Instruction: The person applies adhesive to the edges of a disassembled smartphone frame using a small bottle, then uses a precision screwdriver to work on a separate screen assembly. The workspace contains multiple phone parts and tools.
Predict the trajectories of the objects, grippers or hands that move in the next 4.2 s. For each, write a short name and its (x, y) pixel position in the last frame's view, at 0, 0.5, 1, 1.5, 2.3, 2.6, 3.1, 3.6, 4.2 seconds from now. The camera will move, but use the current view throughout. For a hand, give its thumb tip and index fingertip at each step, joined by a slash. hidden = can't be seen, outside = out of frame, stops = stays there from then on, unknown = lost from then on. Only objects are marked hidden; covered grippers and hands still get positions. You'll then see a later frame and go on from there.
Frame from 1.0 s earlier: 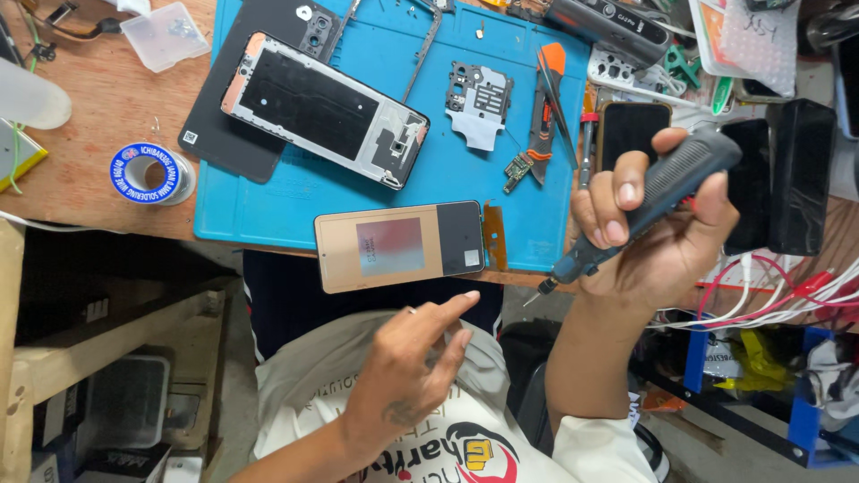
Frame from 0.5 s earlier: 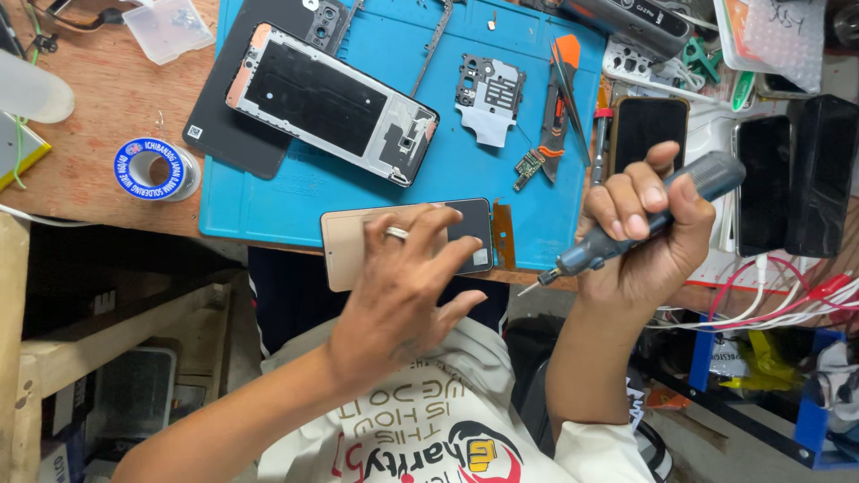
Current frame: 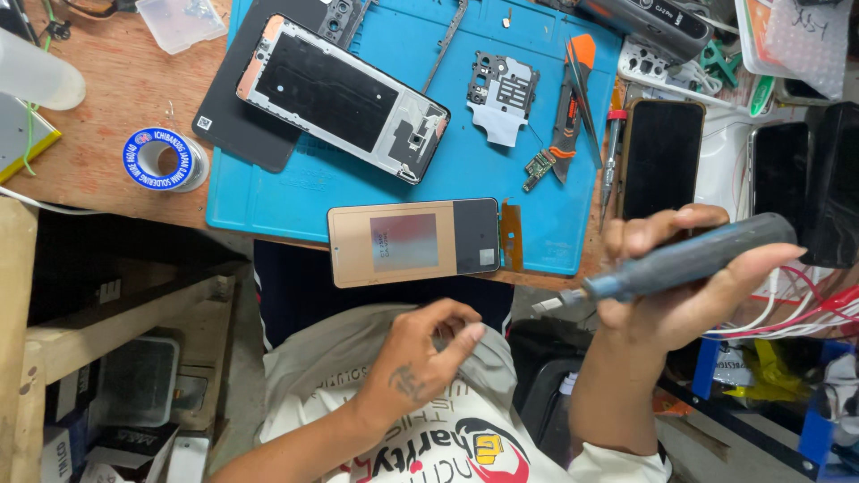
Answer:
gray handheld rotary tool: (682, 260) (626, 253) (649, 257) (627, 275) (617, 267) stops
left hand: (481, 334)/(478, 325) (464, 317)/(464, 314) (501, 338)/(501, 293) (500, 325)/(496, 253) (496, 316)/(508, 259) stops
right hand: (785, 263)/(681, 233) (638, 269)/(637, 220) (648, 281)/(648, 223) (594, 277)/(619, 245) (578, 260)/(596, 239) stops

